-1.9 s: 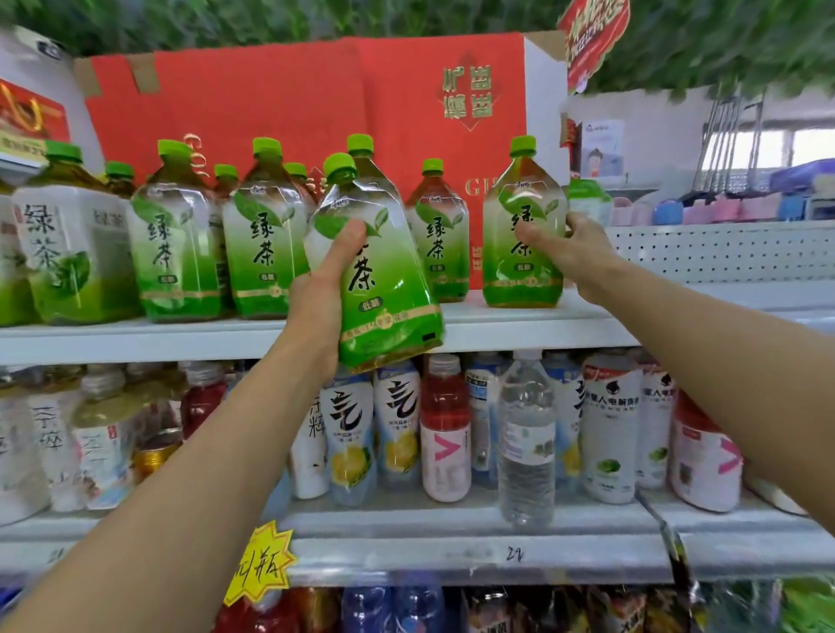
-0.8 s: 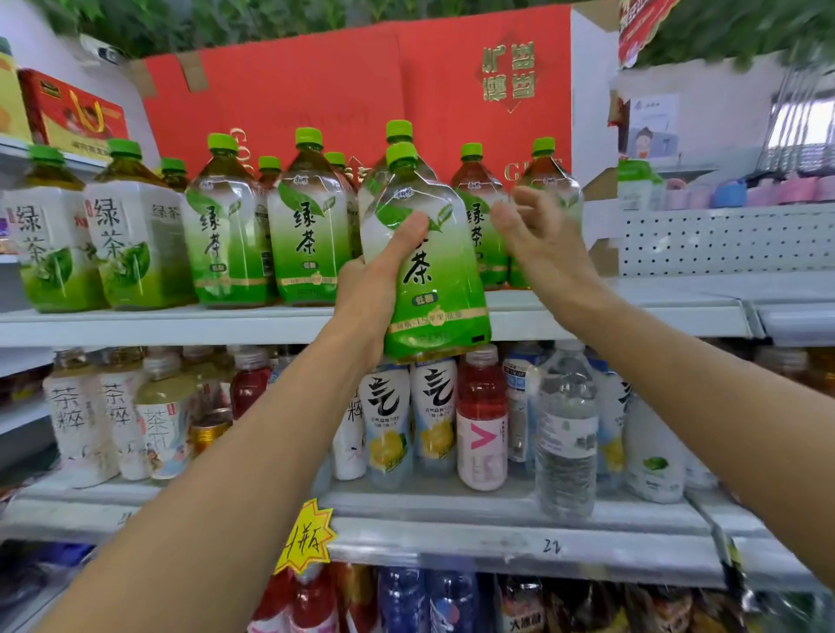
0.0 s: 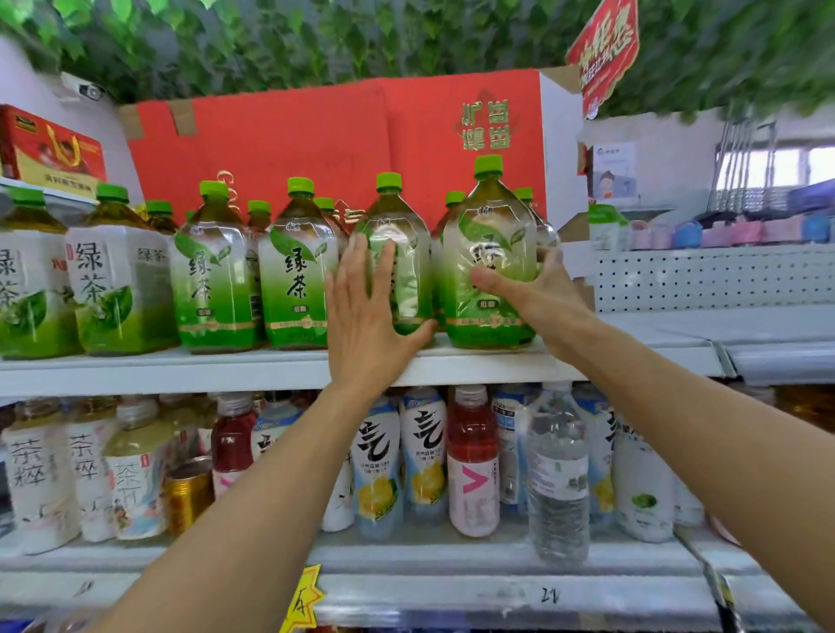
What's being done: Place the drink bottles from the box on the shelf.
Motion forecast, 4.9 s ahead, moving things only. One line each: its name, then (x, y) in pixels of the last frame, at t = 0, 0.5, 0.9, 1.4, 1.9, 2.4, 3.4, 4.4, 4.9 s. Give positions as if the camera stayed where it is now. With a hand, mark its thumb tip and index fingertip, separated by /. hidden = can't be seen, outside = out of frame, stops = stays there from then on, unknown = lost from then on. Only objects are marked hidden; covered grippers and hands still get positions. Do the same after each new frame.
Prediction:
green tea bottle with green cap: (489, 258) (476, 259) (490, 232) stops
left hand: (432, 319)/(383, 237) (431, 317)/(380, 239) (425, 351)/(391, 293) outside outside outside outside outside outside
right hand: (468, 268)/(519, 247) (456, 268)/(496, 253) (475, 343)/(504, 284) outside/(508, 619) outside outside outside outside outside

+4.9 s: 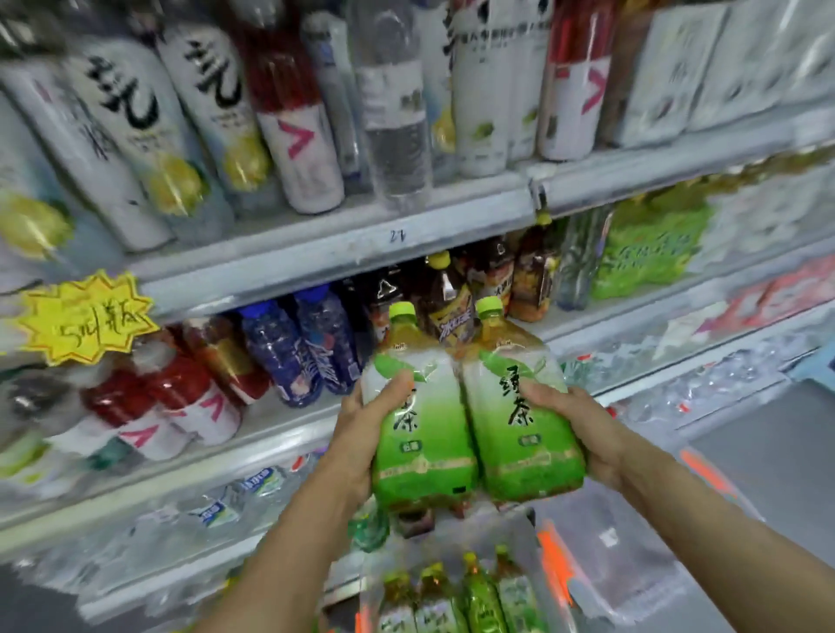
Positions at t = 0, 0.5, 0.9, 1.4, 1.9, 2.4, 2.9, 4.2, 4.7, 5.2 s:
green tea bottle with green cap: (519, 407) (625, 68) outside outside outside outside outside outside stops
green tea bottle with green cap: (417, 415) (405, 113) outside outside outside outside outside outside outside outside
left hand: (419, 386)/(406, 377) (418, 61)/(383, 69) outside outside outside outside outside outside outside (378, 374)/(366, 352)
right hand: (516, 404)/(503, 404) (629, 70)/(558, 111) outside outside outside outside outside outside outside (434, 341)/(435, 317)

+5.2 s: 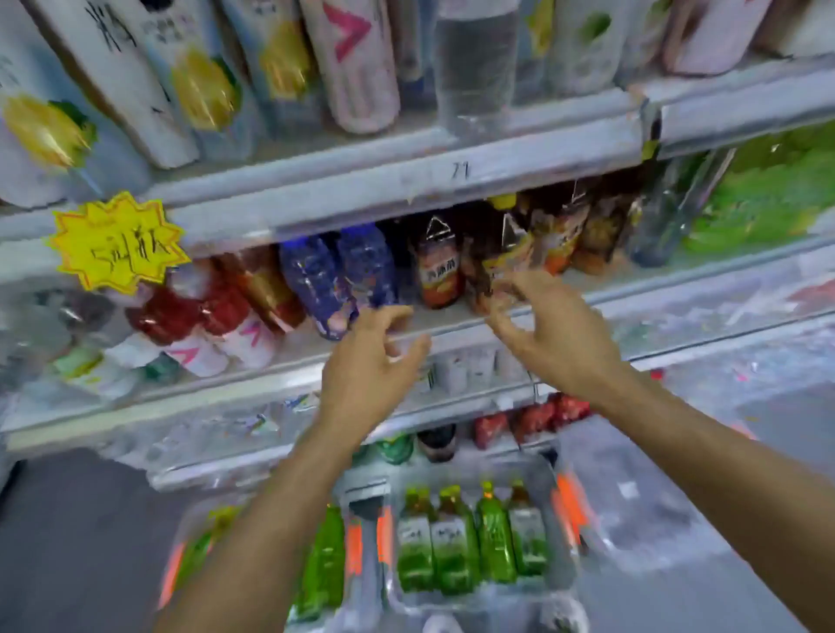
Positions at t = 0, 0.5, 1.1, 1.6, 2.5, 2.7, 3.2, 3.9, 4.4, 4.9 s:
green tea bottle with green cap: (454, 544) (454, 544) (456, 537) (466, 542) (533, 438) (562, 375) outside hidden outside outside
green tea bottle with green cap: (416, 542) (416, 542) (421, 536) (423, 541) (440, 435) (443, 376) outside hidden outside outside
left hand: (425, 340)/(413, 313) (430, 560)/(414, 548) (427, 569)/(403, 540) (443, 557)/(398, 527) (436, 450)/(428, 420) (444, 349)/(422, 323) outside unknown
right hand: (490, 312)/(493, 284) (481, 547)/(491, 532) (439, 576)/(476, 514) (459, 573)/(483, 531) (537, 437)/(525, 433) (570, 362)/(550, 342) outside unknown

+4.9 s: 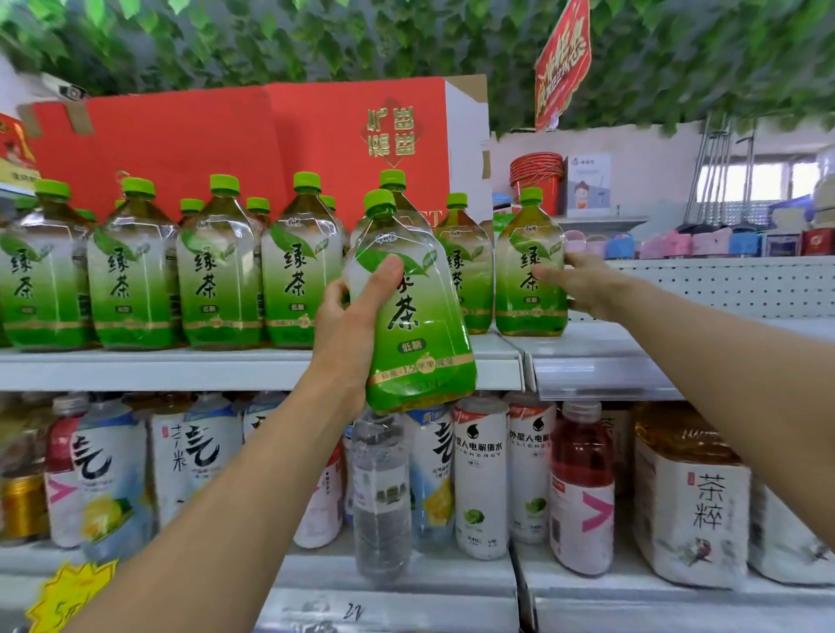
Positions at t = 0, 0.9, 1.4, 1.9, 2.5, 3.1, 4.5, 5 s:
green tea bottle with green cap: (407, 309) (439, 288) (481, 260) (477, 265) (482, 261) stops
left hand: (403, 268)/(387, 277) (431, 237)/(410, 226) (431, 321)/(382, 237) (428, 319)/(380, 240) (410, 435)/(377, 371) outside outside outside
right hand: (522, 266)/(524, 263) (424, 328)/(439, 268) (457, 277)/(496, 247) (459, 283)/(482, 256) (456, 419)/(468, 360) outside outside outside

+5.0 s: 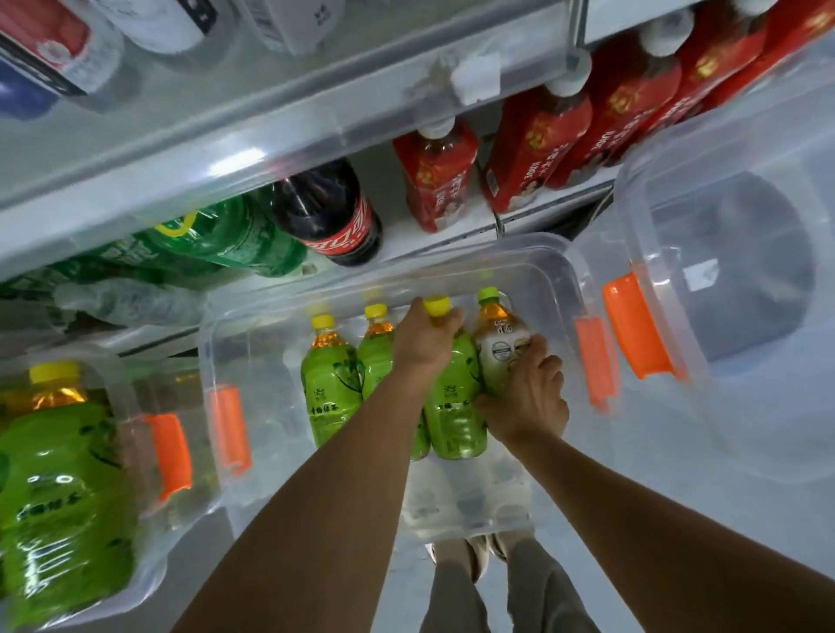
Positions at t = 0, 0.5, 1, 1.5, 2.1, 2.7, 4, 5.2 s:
green tea bottle with green cap: (504, 350) (518, 393) hidden hidden hidden hidden hidden hidden
plum green tea bottle with yellow cap: (453, 385) (404, 421) hidden hidden hidden hidden hidden hidden
left hand: (460, 304)/(441, 310) (391, 334)/(379, 338) unknown
right hand: (487, 400)/(537, 341) (496, 430)/(557, 352) unknown

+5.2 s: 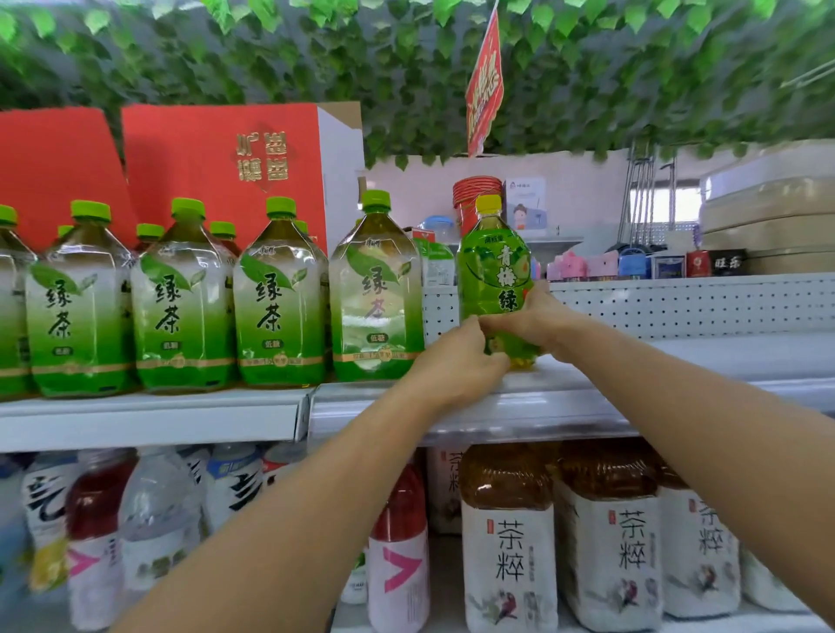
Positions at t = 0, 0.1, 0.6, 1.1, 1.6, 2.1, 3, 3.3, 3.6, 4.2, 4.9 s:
plum green tea bottle with yellow cap: (496, 283) (492, 283) (486, 283) (476, 291) stops
left hand: (501, 352)/(487, 321) (501, 355)/(484, 321) (500, 352)/(487, 336) (461, 457)/(446, 396) outside outside outside outside outside outside outside
right hand: (468, 319)/(522, 291) (465, 317)/(524, 288) (465, 326)/(508, 299) (520, 443)/(531, 370) outside outside outside outside outside outside outside

